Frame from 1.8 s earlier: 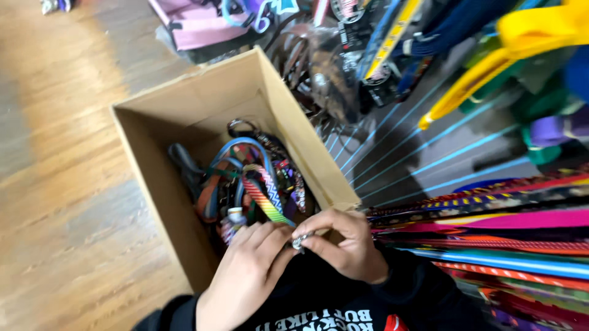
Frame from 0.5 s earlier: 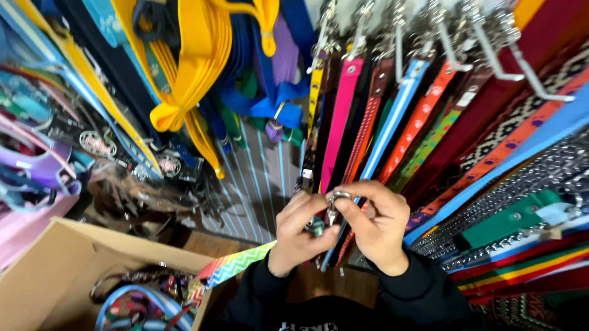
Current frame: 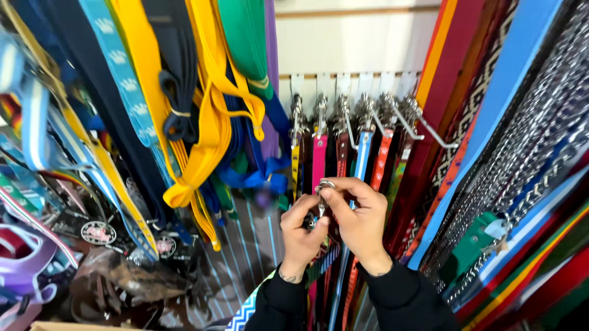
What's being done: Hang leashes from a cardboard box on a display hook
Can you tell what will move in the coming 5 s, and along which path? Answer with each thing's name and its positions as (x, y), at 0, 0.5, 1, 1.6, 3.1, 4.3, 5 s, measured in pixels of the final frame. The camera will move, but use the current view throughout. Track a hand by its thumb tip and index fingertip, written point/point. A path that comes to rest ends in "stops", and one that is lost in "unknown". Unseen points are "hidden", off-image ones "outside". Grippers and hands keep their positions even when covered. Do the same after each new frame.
rainbow chevron leash: (250, 303) (322, 255) (316, 249) (320, 236) (302, 204) hidden hidden
left hand: (326, 214)/(324, 201) (314, 174)/(312, 159) (316, 171)/(312, 154) (321, 169)/(317, 151) (270, 227)/(265, 207) outside outside
right hand: (321, 188)/(322, 181) (317, 148)/(316, 138) (319, 146)/(318, 126) (330, 174)/(320, 156) (278, 242)/(271, 212) outside outside

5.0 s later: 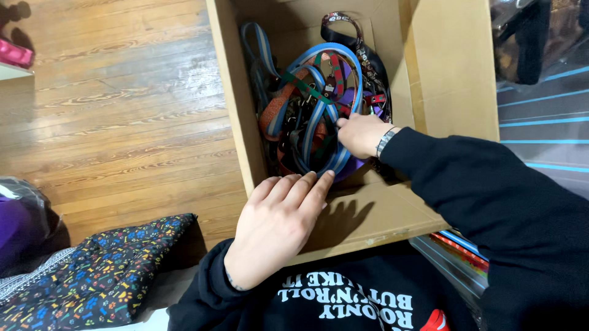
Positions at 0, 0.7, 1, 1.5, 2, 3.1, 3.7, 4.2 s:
green and red paw-print leash: (313, 90) (329, 120) (346, 100) (359, 70) (349, 79) (387, 77) (379, 93) (389, 57)
left hand: (323, 198)/(329, 174) (324, 162)/(326, 119) (334, 115)/(325, 113) (362, 72)/(363, 86) (351, 53)/(351, 48) (391, 135)/(365, 130) (378, 93)/(366, 105) (389, 54)/(383, 65)
right hand: (361, 144)/(353, 145) (351, 120)/(340, 126) (370, 110)/(351, 102) (346, 138)/(361, 130) (367, 143)/(383, 146) (397, 50)/(402, 42) (412, 39)/(413, 63) (367, 117)/(352, 100)

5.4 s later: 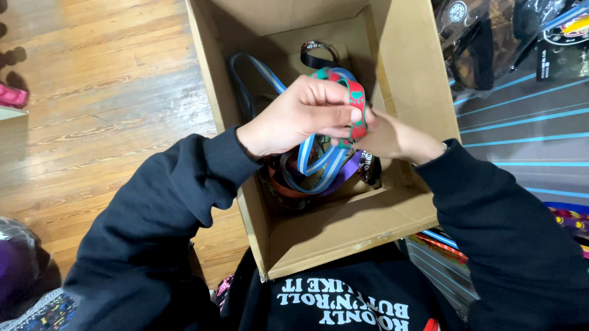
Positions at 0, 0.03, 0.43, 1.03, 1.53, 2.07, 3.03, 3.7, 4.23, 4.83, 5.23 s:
green and red paw-print leash: (353, 103) (353, 105) (361, 79) (361, 100) (346, 90) (341, 89) (351, 137) (395, 243) (559, 301) outside outside
left hand: (364, 113)/(371, 115) (363, 112)/(371, 113) (354, 95)/(365, 92) (355, 141)/(357, 144) (358, 110)/(358, 109) (353, 102)/(358, 98) (351, 173)/(345, 167) (389, 265)/(391, 256) (521, 324)/(531, 319) outside outside
right hand: (345, 129)/(337, 121) (344, 130)/(337, 122) (355, 104)/(355, 108) (369, 75)/(365, 78) (340, 144)/(328, 134) (346, 133)/(343, 113) (373, 157)/(375, 136) (415, 227)/(424, 220) (527, 287)/(539, 284) outside outside

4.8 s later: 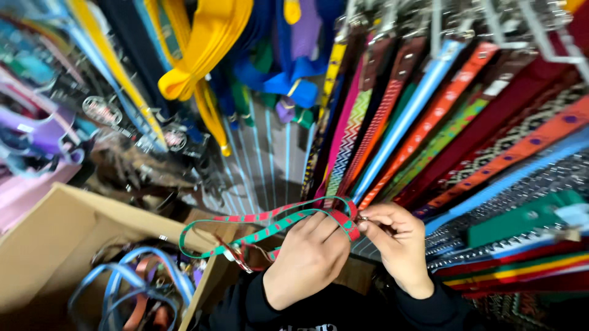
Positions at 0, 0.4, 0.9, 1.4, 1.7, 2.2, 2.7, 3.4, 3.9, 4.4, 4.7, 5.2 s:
green and red paw-print leash: (276, 223) (372, 204) (407, 224) (451, 304) (443, 325) (435, 249) (410, 222) (354, 187) (354, 187) hidden hidden hidden
left hand: (347, 239)/(338, 249) (367, 214)/(363, 213) (401, 185)/(379, 171) (407, 115)/(428, 104) (412, 93)/(432, 92) (413, 73)/(433, 71) (423, 69)/(434, 49) (394, 102)/(406, 68) (240, 216)/(237, 184) outside/(111, 312) outside outside
right hand: (360, 224)/(364, 215) (386, 205)/(389, 198) (414, 156)/(420, 146) (432, 91)/(448, 68) (454, 73)/(461, 47) (451, 58)/(455, 44) (431, 94)/(429, 59) (401, 116)/(406, 75) (258, 215)/(248, 183) (162, 314)/(133, 302) (149, 318)/(127, 319) (160, 279)/(167, 283)

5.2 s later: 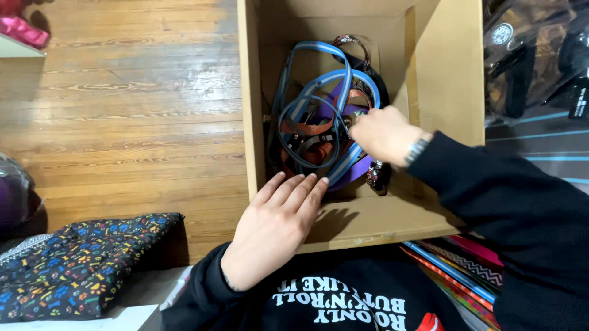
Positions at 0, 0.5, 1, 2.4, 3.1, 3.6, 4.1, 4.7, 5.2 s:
blue and white striped leash: (327, 106) (326, 102) (326, 105) (353, 122) (351, 106) (356, 96) (334, 69) (362, 97) (354, 94)
left hand: (314, 205)/(325, 180) (322, 204)/(325, 177) (319, 205)/(323, 180) (311, 78)/(306, 78) (351, 80)/(332, 72) (358, 84)/(365, 82) (329, 47)/(330, 48) (364, 84)/(371, 82) (352, 87)/(351, 88)
right hand: (370, 134)/(365, 140) (350, 120)/(340, 104) (350, 117)/(343, 113) (377, 97)/(366, 112) (378, 112)/(362, 102) (373, 102)/(371, 81) (398, 135)/(387, 121) (371, 139)/(380, 97) (384, 139)/(378, 130)

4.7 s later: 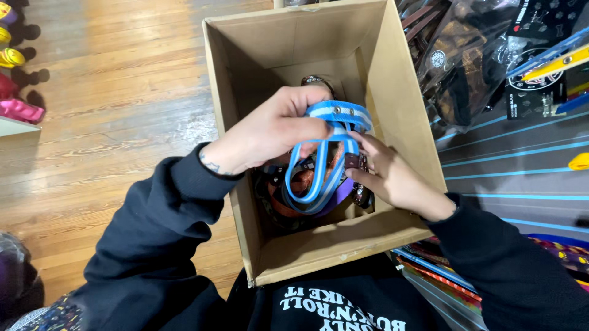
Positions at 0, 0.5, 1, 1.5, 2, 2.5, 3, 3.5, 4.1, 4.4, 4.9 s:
blue and white striped leash: (329, 143) (323, 140) (330, 163) (350, 205) (458, 265) outside outside outside outside outside outside
left hand: (326, 135)/(331, 133) (318, 137)/(317, 138) (321, 193)/(328, 174) (392, 266)/(390, 233) outside/(482, 321) outside outside outside unknown
right hand: (348, 173)/(349, 135) (360, 171)/(354, 163) (386, 185)/(389, 178) (403, 243)/(419, 228) outside outside outside outside unknown

